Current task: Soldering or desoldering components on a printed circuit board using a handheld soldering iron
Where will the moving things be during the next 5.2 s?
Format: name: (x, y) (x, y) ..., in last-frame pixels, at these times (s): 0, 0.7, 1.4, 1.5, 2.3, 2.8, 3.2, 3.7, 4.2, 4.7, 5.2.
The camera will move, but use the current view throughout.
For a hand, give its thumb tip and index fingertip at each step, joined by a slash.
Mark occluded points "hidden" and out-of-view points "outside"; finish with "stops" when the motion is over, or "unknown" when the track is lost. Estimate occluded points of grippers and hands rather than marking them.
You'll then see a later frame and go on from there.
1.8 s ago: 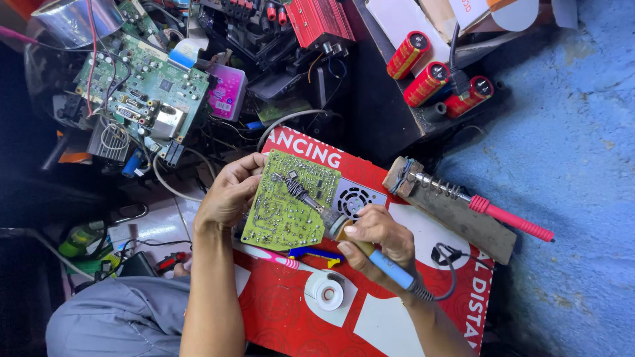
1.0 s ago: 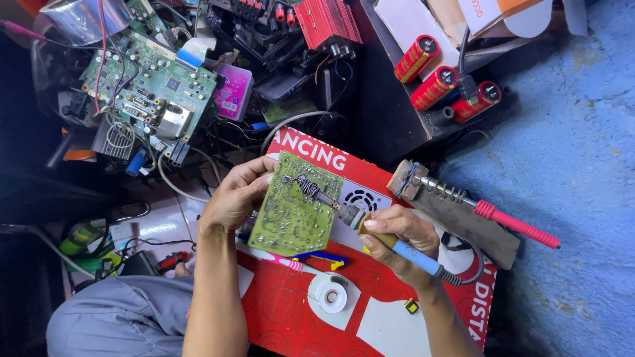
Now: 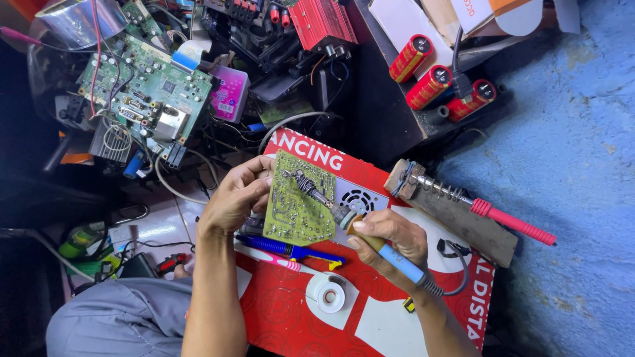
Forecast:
blue-handled soldering iron: (357, 226) (344, 230) (342, 249) (341, 248) (332, 252) (332, 248) (342, 238) (329, 251) stops
left hand: (276, 178)/(282, 172) (273, 172)/(279, 170) (268, 176)/(276, 176) (270, 176)/(275, 178) (265, 176)/(274, 173) stops
right hand: (353, 239)/(355, 227) (337, 244)/(344, 233) (337, 260)/(345, 254) (334, 262)/(343, 254) (328, 264)/(335, 255) (324, 258)/(340, 251) (345, 249)/(357, 241) (326, 259)/(337, 255) (327, 260)/(338, 254) (327, 255)/(336, 252) (329, 261)/(339, 254)

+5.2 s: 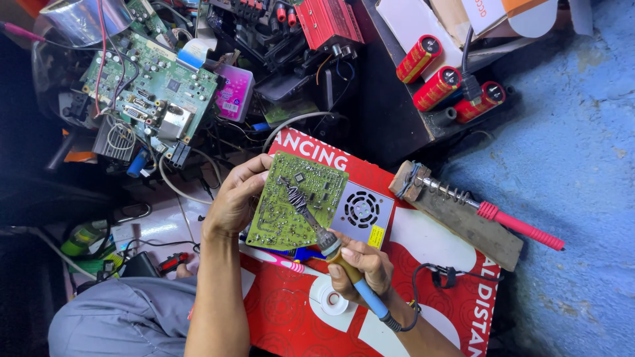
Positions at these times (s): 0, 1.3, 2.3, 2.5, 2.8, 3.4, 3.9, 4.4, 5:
blue-handled soldering iron: (335, 253) (332, 256) (353, 236) stops
right hand: (334, 266)/(344, 258) (329, 263)/(337, 261) (361, 243)/(358, 242) (364, 238)/(360, 239) (366, 232)/(364, 244) (363, 236)/(362, 237) (365, 234)/(364, 239) (362, 239)/(363, 241) (361, 240)/(364, 242)

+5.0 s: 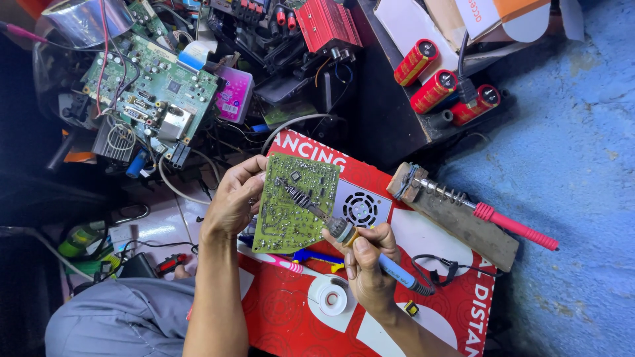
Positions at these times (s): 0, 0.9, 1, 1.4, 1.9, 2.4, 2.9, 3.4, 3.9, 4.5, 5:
blue-handled soldering iron: (351, 236) (343, 248) (342, 248) (338, 250) (334, 254) (333, 255) (344, 239) (337, 251) (335, 252) (330, 251) (322, 257)
right hand: (359, 241)/(362, 243) (346, 257)/(353, 255) (347, 258)/(353, 256) (341, 261)/(349, 259) (331, 266)/(342, 262) (329, 266)/(340, 262) (348, 249)/(354, 243) (335, 267)/(343, 260) (329, 264)/(336, 260) (326, 264)/(326, 261) (319, 271)/(315, 266)

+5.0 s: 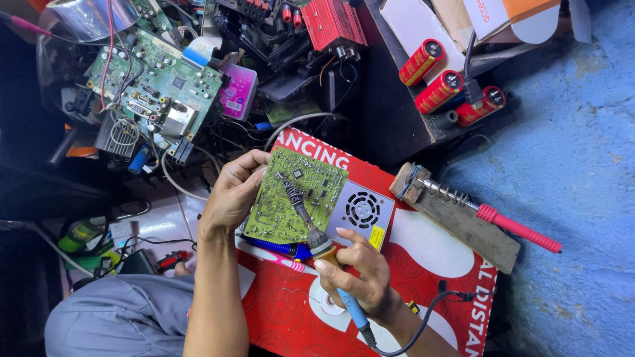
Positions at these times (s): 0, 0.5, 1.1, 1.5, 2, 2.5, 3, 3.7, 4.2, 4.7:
yellow-green circuit board: (295, 196) (295, 196) (299, 193) (314, 191) (324, 186) (313, 198) stops
blue-handled soldering iron: (325, 255) (322, 254) (361, 217) (363, 177) (364, 170) (355, 173) stops
left hand: (269, 169)/(278, 164) (269, 168)/(278, 163) (272, 163)/(276, 166) (297, 162)/(300, 160) (311, 159)/(315, 156) (302, 167)/(305, 165) (298, 163)/(306, 168) (302, 176)/(306, 176) (303, 179)/(305, 172) (306, 172)/(307, 171)
right hand: (322, 269)/(319, 264) (321, 264)/(316, 260) (346, 244)/(352, 224) (322, 231)/(348, 185) (315, 237)/(351, 185) (307, 255)/(343, 186) (308, 247)/(348, 190) (314, 257)/(350, 190) stops

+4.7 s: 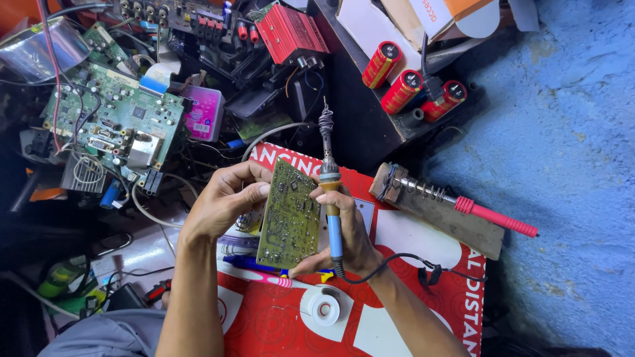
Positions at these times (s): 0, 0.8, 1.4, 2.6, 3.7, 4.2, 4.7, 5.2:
yellow-green circuit board: (290, 215) (289, 216) (286, 217) (278, 210) (283, 210) (298, 204) stops
blue-handled soldering iron: (330, 186) (328, 188) (325, 191) (323, 197) (323, 189) (323, 194) (334, 193) (330, 198)
left hand: (278, 189)/(279, 187) (274, 193)/(277, 188) (271, 183)/(276, 191) (268, 177)/(272, 175) (264, 182)/(267, 178) (275, 189)/(281, 175) (281, 187)/(284, 174) (283, 183)/(285, 176)
right hand: (294, 273)/(322, 204) (289, 272)/(316, 201) (290, 273)/(317, 204) (278, 260)/(311, 213) (282, 268)/(312, 203) (287, 241)/(309, 210) (318, 231)/(330, 212) (310, 232)/(323, 218)

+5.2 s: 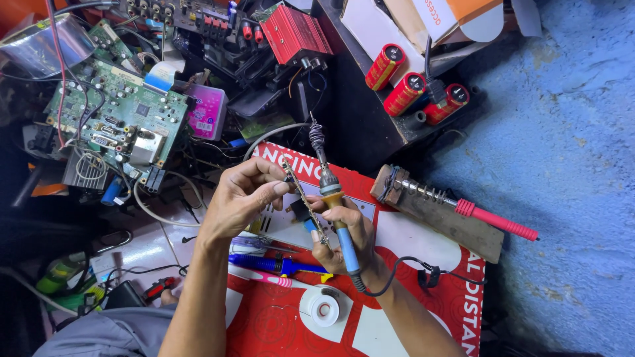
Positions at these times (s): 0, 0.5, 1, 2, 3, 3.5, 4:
right hand: (312, 232)/(326, 218) (308, 232)/(323, 220) (296, 240)/(316, 222) (295, 245)/(313, 223) (314, 228)/(328, 214) stops

